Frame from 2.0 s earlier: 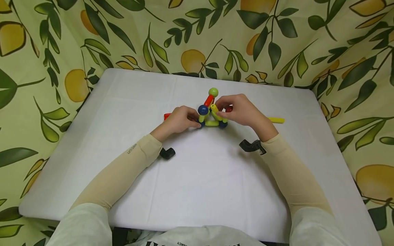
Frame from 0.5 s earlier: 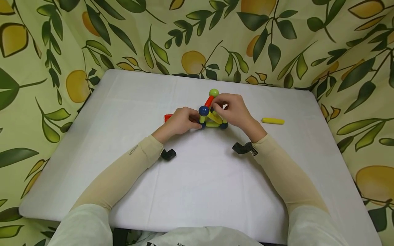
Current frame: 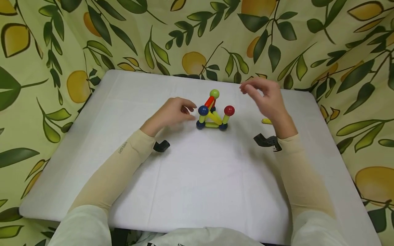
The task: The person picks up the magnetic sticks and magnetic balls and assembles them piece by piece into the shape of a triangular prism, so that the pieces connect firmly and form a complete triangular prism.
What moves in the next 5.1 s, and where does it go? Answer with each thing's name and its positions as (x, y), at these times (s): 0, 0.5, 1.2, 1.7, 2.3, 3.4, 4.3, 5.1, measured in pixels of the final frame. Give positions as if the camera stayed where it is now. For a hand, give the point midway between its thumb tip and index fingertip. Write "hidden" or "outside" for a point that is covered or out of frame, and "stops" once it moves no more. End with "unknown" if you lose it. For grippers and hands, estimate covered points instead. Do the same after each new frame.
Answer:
short red magnetic stick: (170, 116) (170, 116) (173, 116) (174, 114) (187, 101) (220, 109) (217, 111) (214, 109)
left hand: (196, 114) (174, 113) (172, 115) (172, 114) (188, 102) (219, 110) (201, 116) (203, 116)
right hand: (244, 89) (236, 120) (228, 123) (227, 123) (227, 123) (227, 124) (226, 124) (222, 129)

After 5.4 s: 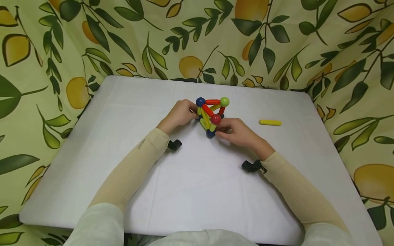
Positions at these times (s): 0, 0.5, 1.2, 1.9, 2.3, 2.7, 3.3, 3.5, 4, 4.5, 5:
long yellow magnetic stick: (270, 122) (270, 122) (270, 122) (270, 122) (266, 122) (266, 122) (252, 104) (241, 97) (215, 98) (212, 108) (213, 115)
short red magnetic stick: (208, 111) (207, 109) (206, 107) (206, 106) (205, 105) (207, 103) stops
left hand: (201, 114) (204, 110) (204, 108) (203, 129) (202, 128) (202, 126) (203, 126) (203, 125) stops
right hand: (217, 133) (210, 137) (210, 136) (272, 114) (271, 123) (271, 123) (257, 105) (245, 99) (218, 98) (215, 109) (215, 116)

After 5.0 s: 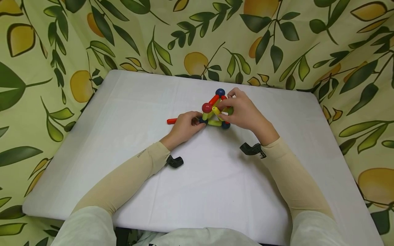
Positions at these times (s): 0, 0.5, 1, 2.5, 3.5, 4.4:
short red magnetic stick: (172, 121) (172, 121) (172, 121) (172, 121) (181, 110) (221, 105)
left hand: (206, 120) (206, 120) (206, 120) (186, 111) (182, 113) (221, 105)
right hand: (220, 114) (220, 114) (219, 115) (237, 102) (235, 112) (234, 113)

